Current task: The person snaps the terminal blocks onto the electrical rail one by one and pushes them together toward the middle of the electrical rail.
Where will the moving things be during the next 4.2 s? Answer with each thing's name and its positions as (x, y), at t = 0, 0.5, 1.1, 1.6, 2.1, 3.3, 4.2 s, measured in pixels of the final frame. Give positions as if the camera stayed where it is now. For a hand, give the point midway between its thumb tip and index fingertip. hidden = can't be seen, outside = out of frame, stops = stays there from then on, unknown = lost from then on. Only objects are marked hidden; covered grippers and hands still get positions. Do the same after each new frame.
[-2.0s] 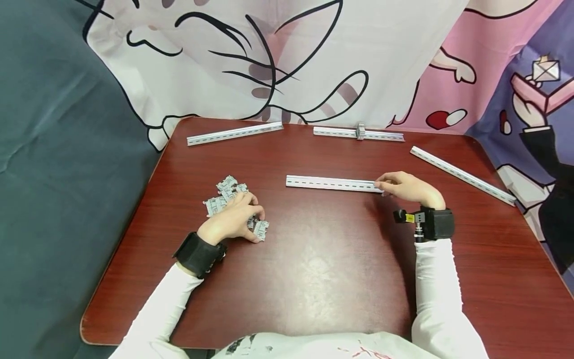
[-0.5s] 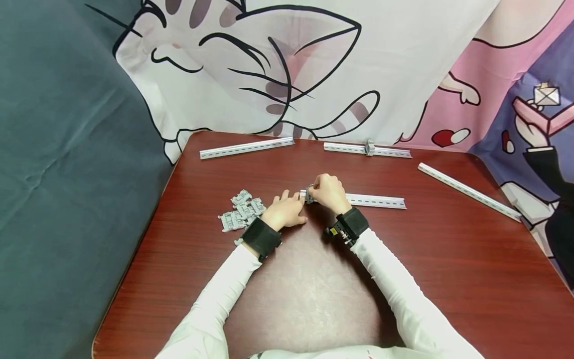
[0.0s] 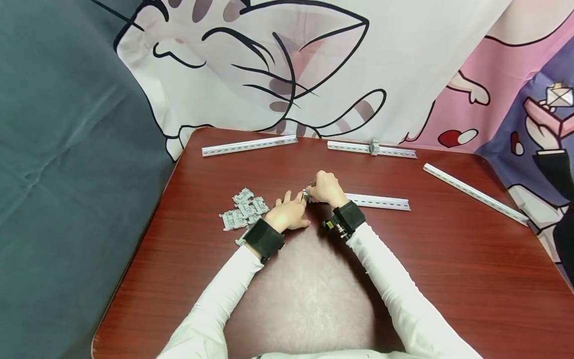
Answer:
gray terminal block: hidden hidden (264, 232) (269, 229) (282, 219) (319, 190) (324, 194)
left hand: (302, 211) (301, 208) (258, 228) (261, 233) (274, 223) (315, 192) (305, 205)
right hand: (303, 193) (304, 191) (305, 189) (322, 186) (316, 192) (319, 190) (321, 191)

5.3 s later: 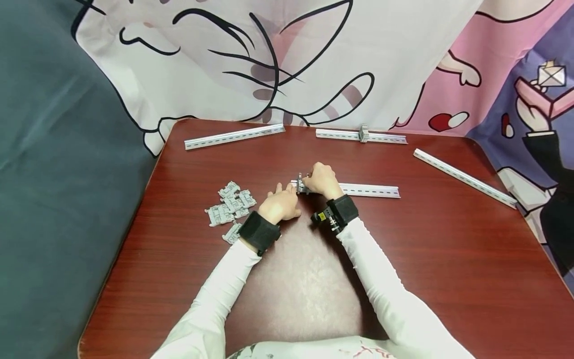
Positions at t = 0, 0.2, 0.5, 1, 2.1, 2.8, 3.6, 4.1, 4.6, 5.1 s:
gray terminal block: (246, 198) (246, 198) (246, 198) hidden (274, 188) (298, 187) (394, 187) (384, 187) stops
left hand: (291, 199) (290, 198) (290, 199) (251, 199) (268, 190) (287, 190) (293, 197) stops
right hand: (302, 182) (301, 181) (301, 183) (301, 184) (301, 185) (296, 188) (390, 187) (380, 188) stops

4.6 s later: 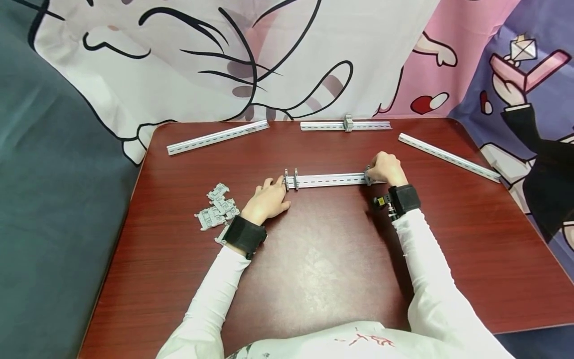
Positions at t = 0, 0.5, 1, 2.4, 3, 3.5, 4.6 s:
gray terminal block: (296, 179) (296, 179) (296, 179) (295, 177) (297, 177) (299, 177) (307, 177)
gray terminal block: (369, 177) (367, 176) (356, 178) (341, 177) stops
right hand: (364, 174) (363, 176) (352, 175) (290, 181) (290, 181) (291, 182) (300, 184)

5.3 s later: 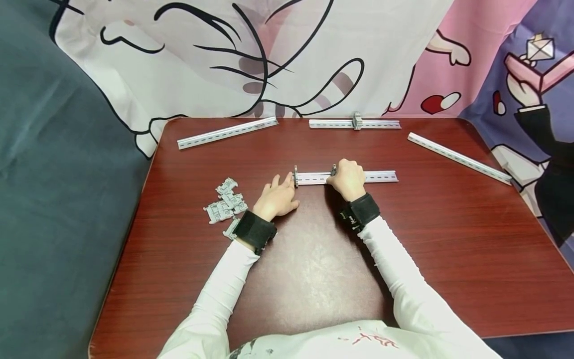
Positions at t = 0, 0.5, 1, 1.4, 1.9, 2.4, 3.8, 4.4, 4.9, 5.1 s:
gray terminal block: (295, 177) (295, 177) (295, 177) (295, 177) (295, 177) (295, 177) (304, 174) (320, 173) (334, 173) (340, 172)
gray terminal block: (335, 173) (337, 172) (341, 172) (345, 171) (348, 171) stops
right hand: (327, 179) (332, 176) (336, 176) (339, 176) (342, 175) (343, 174) (297, 179) (316, 178) (330, 178) (337, 177)

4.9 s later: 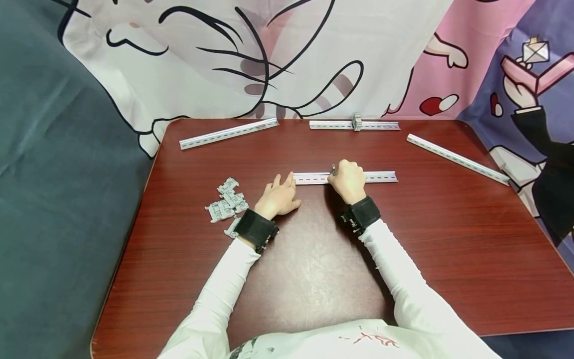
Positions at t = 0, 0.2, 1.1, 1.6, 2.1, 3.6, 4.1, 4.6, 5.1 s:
slotted silver DIN rail: (345, 177) (345, 177) (345, 177) (344, 177) (352, 169) (356, 145) stops
gray terminal block: (334, 173) (340, 172) (346, 172) (346, 171) (354, 164) (358, 139) stops
gray terminal block: (349, 174) (349, 174) (349, 174) (349, 170) (357, 163) (360, 139) stops
gray terminal block: (352, 173) (352, 173) (352, 173) (352, 169) (360, 162) hidden hidden (361, 139) (361, 139)
right hand: (330, 177) (337, 177) (345, 173) (344, 177) (352, 169) (356, 140) (355, 135) (357, 141) (399, 157)

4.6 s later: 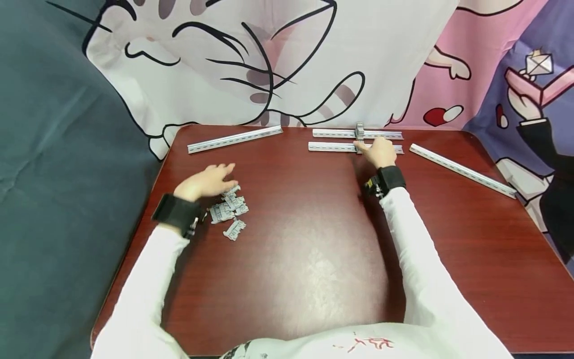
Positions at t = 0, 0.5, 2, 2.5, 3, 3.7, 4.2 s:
slotted silver DIN rail: (235, 140) (234, 140) (240, 152) (251, 157) (260, 164) (281, 172) (295, 174)
left hand: (230, 173) (243, 139) (248, 156) (259, 164) (266, 171) (290, 180) (306, 186)
right hand: (358, 149) (398, 165) (390, 178) (383, 181) (380, 187) (381, 185) (365, 197)

